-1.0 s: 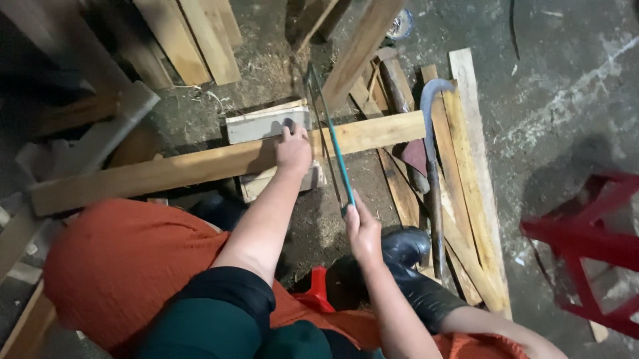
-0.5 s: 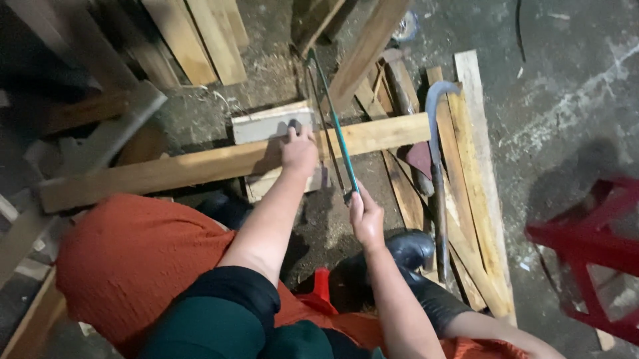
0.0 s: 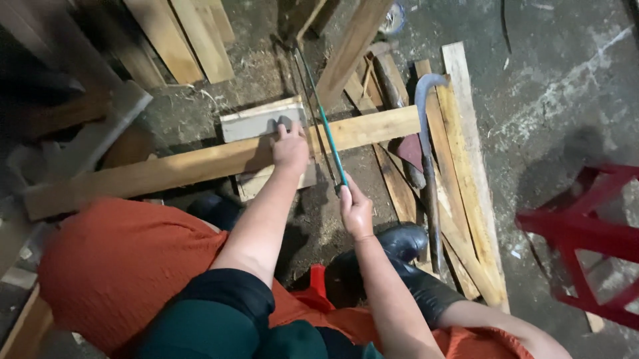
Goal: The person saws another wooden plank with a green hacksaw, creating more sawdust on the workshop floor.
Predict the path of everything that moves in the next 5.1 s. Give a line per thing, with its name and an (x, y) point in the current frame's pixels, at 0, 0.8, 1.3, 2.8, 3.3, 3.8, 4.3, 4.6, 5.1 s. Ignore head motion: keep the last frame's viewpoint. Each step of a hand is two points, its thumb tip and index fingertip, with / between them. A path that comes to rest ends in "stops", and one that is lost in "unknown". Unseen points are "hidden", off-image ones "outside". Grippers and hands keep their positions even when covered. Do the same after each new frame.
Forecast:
green hacksaw: (321, 120) (327, 150) (322, 128) (331, 146) (329, 120) (337, 166) (329, 133) (332, 136) (322, 129)
left hand: (300, 159)/(294, 139) (294, 145)/(295, 136) (297, 141)/(299, 133) (307, 164)/(299, 138) (308, 144)/(307, 137) (308, 148)/(303, 130) (306, 143)/(306, 130) (311, 157)/(302, 131) (307, 155)/(299, 128)
right hand: (344, 188)/(342, 173) (350, 226)/(348, 211) (344, 199)/(342, 184) (348, 219)/(347, 204) (350, 191)/(351, 178) (356, 244)/(356, 228) (345, 199)/(345, 183) (347, 201)/(346, 185) (343, 191)/(342, 175)

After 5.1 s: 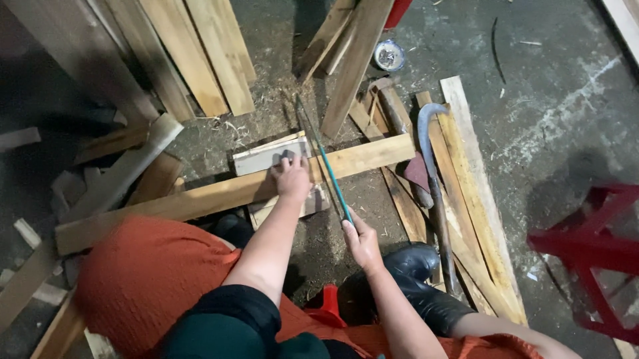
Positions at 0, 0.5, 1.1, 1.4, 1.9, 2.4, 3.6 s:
green hacksaw: (324, 163) (320, 158) (331, 195) (329, 187) (339, 176) (376, 207) (394, 183)
long wooden plank: (202, 201) (199, 203) (198, 200) (198, 198) (234, 220) (236, 220) (158, 196)
left hand: (312, 187)/(304, 161) (309, 184)/(301, 160) (291, 182)/(301, 155) (301, 163)/(304, 151) (301, 193)/(290, 156) (301, 179)/(312, 166) (316, 163)/(341, 118)
right hand: (346, 222)/(345, 206) (346, 221)/(344, 208) (358, 268)/(355, 251) (354, 258)/(355, 238) (363, 250)/(364, 228) (386, 278)/(392, 255) (411, 316)/(424, 280)

